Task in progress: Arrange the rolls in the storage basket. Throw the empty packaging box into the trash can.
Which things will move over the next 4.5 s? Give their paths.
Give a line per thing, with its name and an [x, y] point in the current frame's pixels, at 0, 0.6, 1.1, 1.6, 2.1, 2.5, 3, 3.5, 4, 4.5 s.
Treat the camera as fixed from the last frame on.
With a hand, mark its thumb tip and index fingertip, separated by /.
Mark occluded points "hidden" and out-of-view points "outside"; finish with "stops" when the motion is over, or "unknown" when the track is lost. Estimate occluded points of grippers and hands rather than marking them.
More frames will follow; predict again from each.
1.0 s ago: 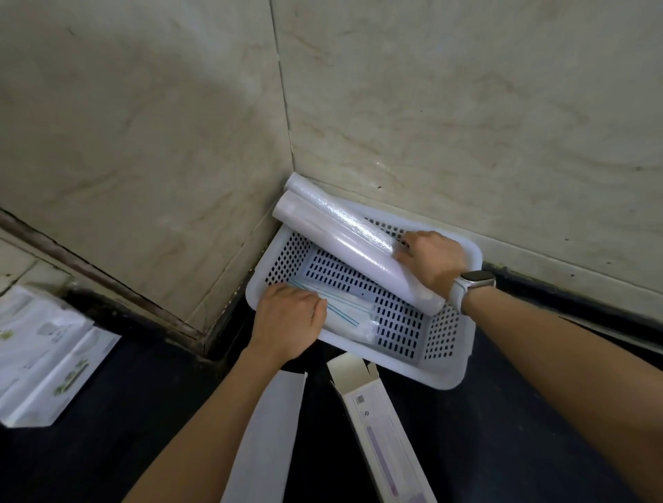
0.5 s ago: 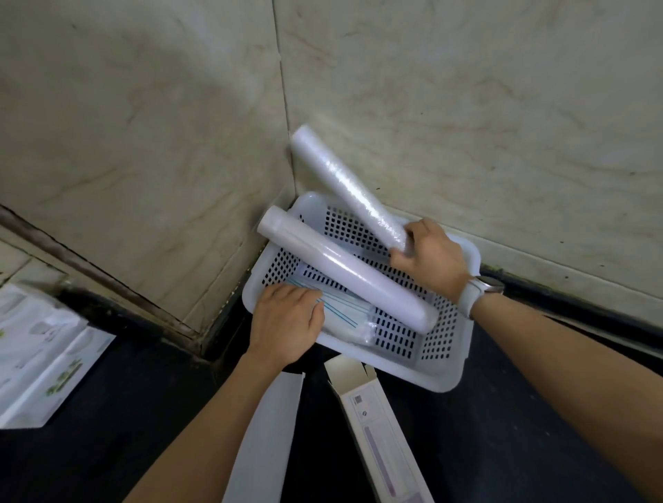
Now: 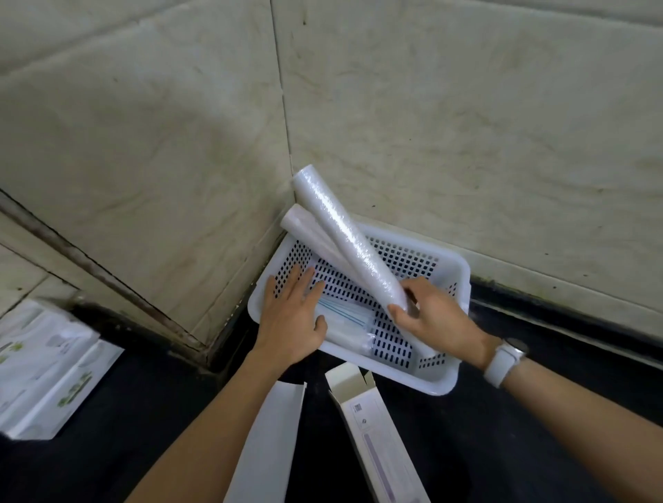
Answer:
shiny textured plastic roll: [360, 256] [345, 255] [346, 266] [350, 268] [347, 282] [347, 282] hidden hidden hidden hidden
smooth pale plastic wrap roll: [337, 259] [362, 241] [360, 246] [360, 246] [360, 246] [360, 246] hidden hidden hidden hidden
white printed packaging sleeve: [266, 456] [266, 456] [266, 456] [266, 456] [266, 456] outside outside hidden hidden outside
purple and white cardboard box: [379, 444] [379, 444] [379, 444] [379, 444] [379, 441] outside hidden hidden hidden hidden
left hand: [320, 313]/[320, 274] [312, 315]/[303, 277] [312, 316]/[301, 275] [310, 316]/[303, 280] outside/[244, 445] outside unknown
right hand: [385, 308]/[390, 289] [381, 293]/[389, 277] [378, 300]/[384, 278] [386, 301]/[391, 272] outside/[391, 444] outside unknown

